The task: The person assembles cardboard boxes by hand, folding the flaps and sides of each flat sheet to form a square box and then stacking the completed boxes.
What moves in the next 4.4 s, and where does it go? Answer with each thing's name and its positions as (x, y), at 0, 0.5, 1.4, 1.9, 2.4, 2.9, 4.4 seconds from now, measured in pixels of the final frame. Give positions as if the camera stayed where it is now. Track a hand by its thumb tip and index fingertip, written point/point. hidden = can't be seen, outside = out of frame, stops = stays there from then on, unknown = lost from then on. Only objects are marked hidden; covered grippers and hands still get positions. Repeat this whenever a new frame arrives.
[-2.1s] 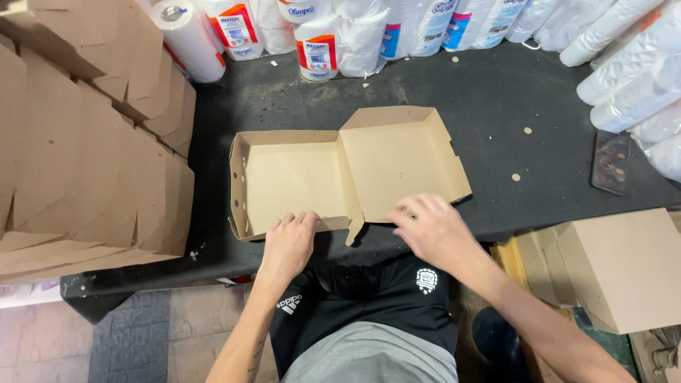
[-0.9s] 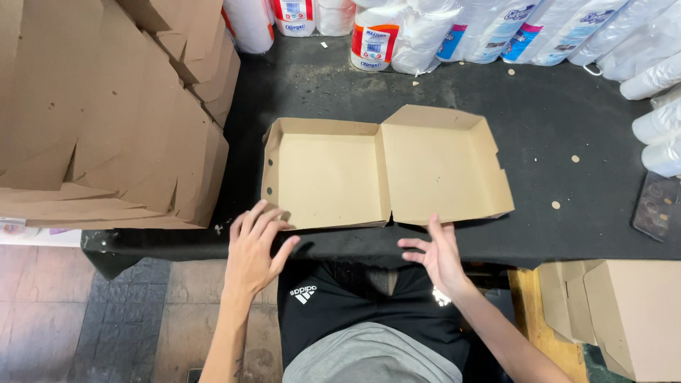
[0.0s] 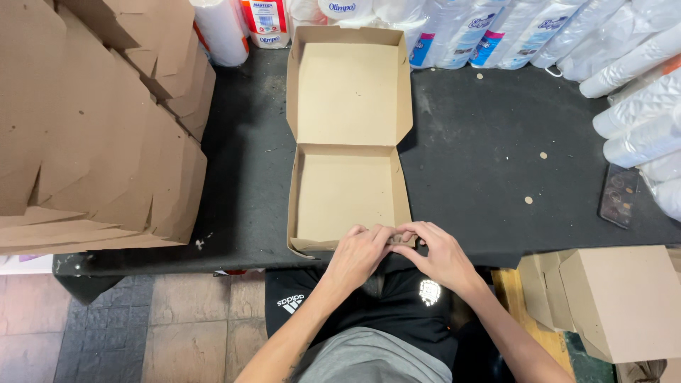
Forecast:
brown cardboard box: (348, 147) (350, 146) (349, 147) (349, 147) (350, 147) (354, 172) (286, 181)
left hand: (391, 248)/(391, 238) (304, 264)/(302, 254) (306, 254)/(299, 233) (303, 258)/(306, 252) (307, 258)/(307, 252) (312, 260)/(289, 237) (252, 327)/(221, 276)
right hand: (396, 250)/(397, 233) (394, 251)/(390, 237) (385, 258)/(384, 237) (404, 142)/(407, 119) (400, 152)/(403, 130) (410, 193)/(406, 173) (356, 256)/(361, 179)

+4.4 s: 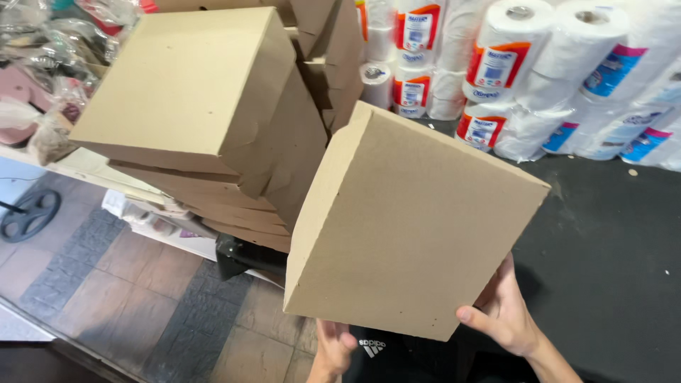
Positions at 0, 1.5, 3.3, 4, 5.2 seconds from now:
brown cardboard box: hidden hidden hidden outside (489, 242)
left hand: (350, 341)/(333, 288) (306, 243)/(276, 256) (453, 324)/(441, 310) (476, 329)/(463, 316) (484, 292)/(484, 293)
right hand: (462, 310)/(479, 240) (500, 308)/(501, 300) unknown

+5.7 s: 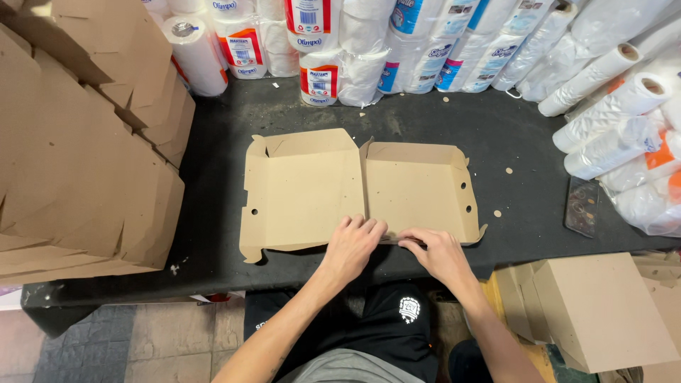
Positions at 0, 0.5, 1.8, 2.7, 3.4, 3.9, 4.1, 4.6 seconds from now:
brown cardboard box: (364, 194) (378, 191) (362, 204) (350, 189) (346, 187) (341, 195) stops
left hand: (363, 247)/(376, 234) (276, 269)/(280, 261) (282, 229)/(292, 221) (368, 250)/(352, 239) (323, 234)/(323, 230) (313, 244)/(309, 245) (311, 243)/(309, 244) (314, 248)/(310, 241)
right hand: (402, 242)/(398, 236) (409, 240)/(403, 238) (375, 287)/(367, 297) (436, 281)/(440, 277) (438, 257)/(442, 260) (359, 252)/(355, 238) (346, 242)/(350, 239) (343, 240)/(350, 240)

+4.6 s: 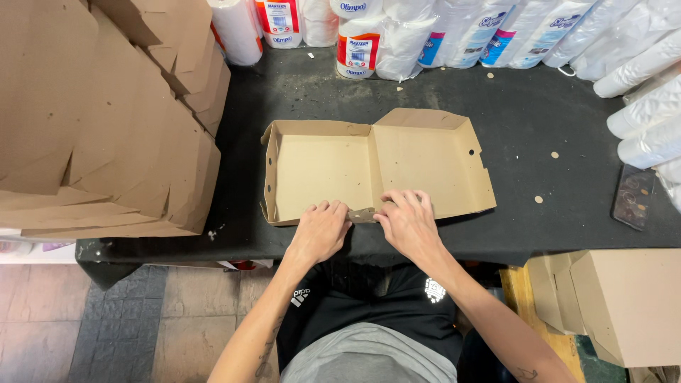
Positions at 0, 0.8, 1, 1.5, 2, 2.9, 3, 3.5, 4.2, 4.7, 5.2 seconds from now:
brown cardboard box: (377, 170) (374, 172) (376, 170) (379, 169) (357, 146) (358, 148) (358, 149) (355, 149) (355, 151) (357, 196) (354, 200)
left hand: (348, 225)/(344, 218) (346, 222)/(346, 210) (341, 233)/(343, 214) (298, 253)/(302, 253) (388, 256)/(397, 246) (289, 252)/(297, 247) (294, 249)/(304, 243) (306, 248)/(309, 240) (301, 250)/(303, 246) (298, 251)/(299, 245) (307, 234)/(294, 227)
right hand: (379, 218)/(385, 219) (361, 221)/(367, 218) (355, 230)/(355, 223) (436, 188)/(436, 191) (403, 215)/(411, 189) (391, 246)/(391, 245) (391, 247)/(391, 246) (390, 245)/(394, 237) (414, 154)/(412, 139) (433, 199)/(418, 187) (402, 222)/(412, 206)

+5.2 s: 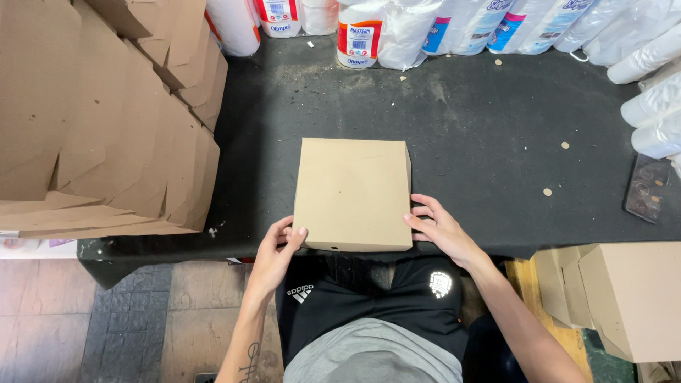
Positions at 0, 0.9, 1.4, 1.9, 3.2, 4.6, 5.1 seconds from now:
brown cardboard box: (353, 194) (354, 186) (279, 188) hidden outside hidden hidden
left hand: (306, 229)/(293, 221) (332, 263)/(297, 233) (250, 298)/(256, 299) unknown
right hand: (403, 216)/(414, 199) (405, 236)/(416, 185) (390, 230)/(388, 213) (404, 217)/(402, 213) (400, 215)/(397, 213) outside outside

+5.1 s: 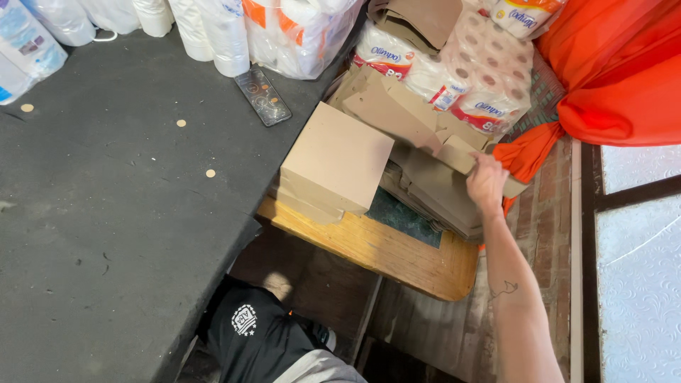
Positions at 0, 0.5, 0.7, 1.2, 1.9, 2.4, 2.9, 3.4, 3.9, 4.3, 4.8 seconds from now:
brown cardboard box: (431, 133) (471, 118) (425, 182) (56, 208) (30, 358) (33, 346) (35, 336) (94, 269) (74, 279) (70, 285) (69, 281)
right hand: (478, 168)/(470, 157) (472, 122)/(481, 79) (416, 153)/(411, 132) (127, 330)/(118, 355) (122, 364)/(132, 355) (100, 357)/(127, 353) (121, 349)/(115, 346) (166, 267)/(170, 276) outside outside outside

